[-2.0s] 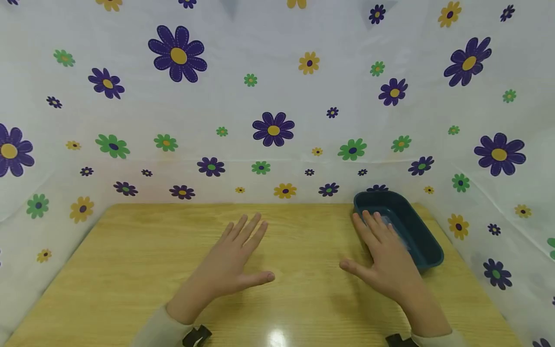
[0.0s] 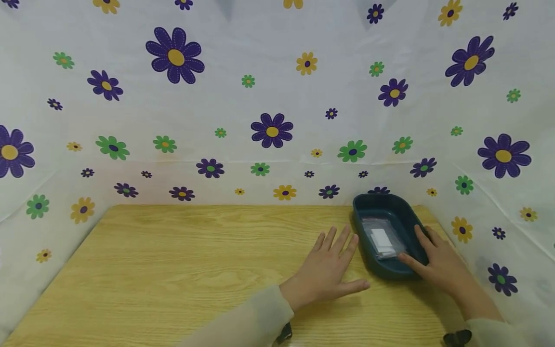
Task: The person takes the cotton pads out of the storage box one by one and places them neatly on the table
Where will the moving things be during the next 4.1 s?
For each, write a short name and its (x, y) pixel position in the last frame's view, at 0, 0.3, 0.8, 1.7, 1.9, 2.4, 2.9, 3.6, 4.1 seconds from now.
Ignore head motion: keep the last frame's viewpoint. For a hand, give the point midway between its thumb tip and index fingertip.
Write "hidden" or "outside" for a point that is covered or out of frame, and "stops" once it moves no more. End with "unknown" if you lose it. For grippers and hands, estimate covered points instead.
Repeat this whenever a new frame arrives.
dark teal plastic storage box: (391, 235) (383, 237) (381, 238) (371, 239) (368, 241) (356, 243) (346, 245) (329, 247) (317, 247)
clear zip bag with white cotton pad: (382, 238) (372, 240) (370, 241) (362, 242) (359, 243) (349, 244) (340, 247) (326, 248) (314, 248)
left hand: (348, 252) (344, 249) (345, 238) (342, 239) (338, 239) unknown

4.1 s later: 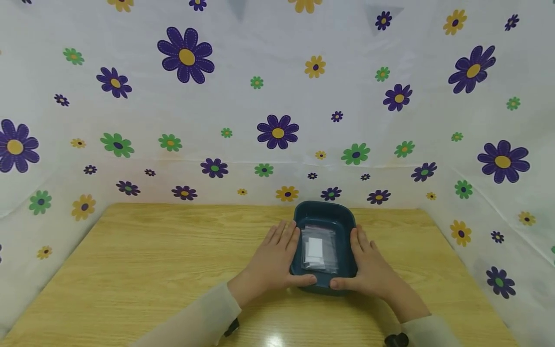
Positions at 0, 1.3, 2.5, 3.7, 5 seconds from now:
dark teal plastic storage box: (324, 247) (296, 246) (277, 243) (255, 242) (248, 243)
clear zip bag with white cotton pad: (318, 249) (291, 247) (274, 244) (253, 244) (245, 244)
right hand: (329, 248) (302, 246) unknown

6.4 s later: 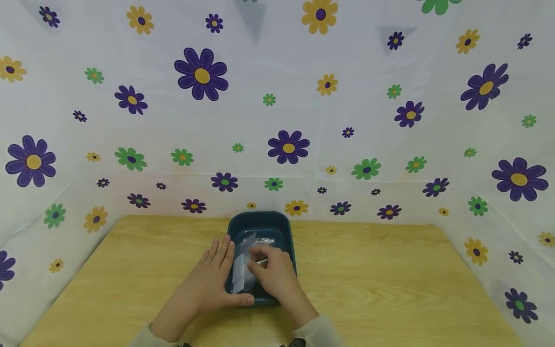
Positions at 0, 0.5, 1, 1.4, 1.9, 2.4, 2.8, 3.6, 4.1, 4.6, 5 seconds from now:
clear zip bag with white cotton pad: (246, 261) (253, 258) (256, 256) (263, 254) (278, 250) (297, 243) (306, 239) (309, 241) (307, 246) (304, 253) (304, 257)
right hand: (242, 250) (252, 238) (258, 242) (264, 238) (276, 234) (293, 226) (301, 222) (302, 225) (301, 231) (298, 238) (298, 240)

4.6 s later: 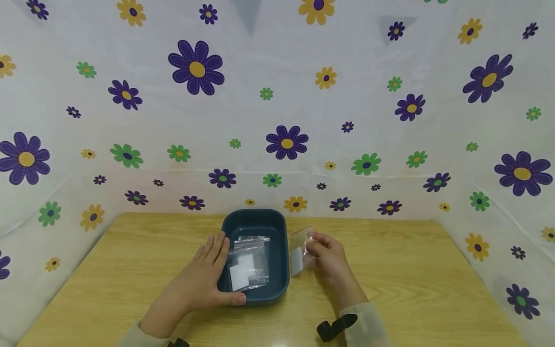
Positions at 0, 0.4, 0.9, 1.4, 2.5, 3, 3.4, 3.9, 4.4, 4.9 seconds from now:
right hand: (297, 235) (297, 237) (301, 239) (302, 241) (282, 229) (266, 235) (258, 236) (258, 231) (257, 235) (257, 237)

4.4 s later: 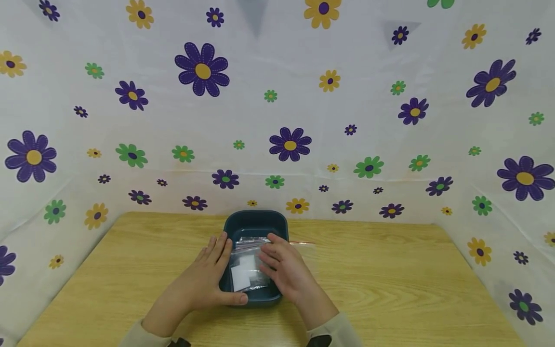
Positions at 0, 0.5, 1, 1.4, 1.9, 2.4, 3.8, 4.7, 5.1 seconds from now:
clear zip bag with white cotton pad: (248, 265) (248, 265) (247, 265) (244, 265) (245, 265) (246, 265) (262, 255) (280, 243) (286, 241)
right hand: (259, 236) (260, 238) (258, 239) (247, 242) (237, 257) (237, 257) (264, 232) (275, 232) (279, 231)

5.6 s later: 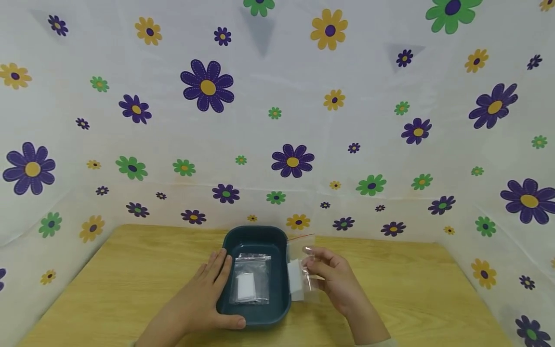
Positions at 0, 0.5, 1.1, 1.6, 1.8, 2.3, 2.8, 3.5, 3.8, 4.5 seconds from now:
clear zip bag with white cotton pad: (302, 263) (311, 257) (319, 255) (322, 255) (324, 255) (328, 258) (333, 263) (334, 273) (336, 276) (338, 282)
right hand: (295, 250) (305, 245) (313, 243) (317, 243) (318, 243) (321, 246) (325, 249) (326, 259) (329, 262) (337, 263)

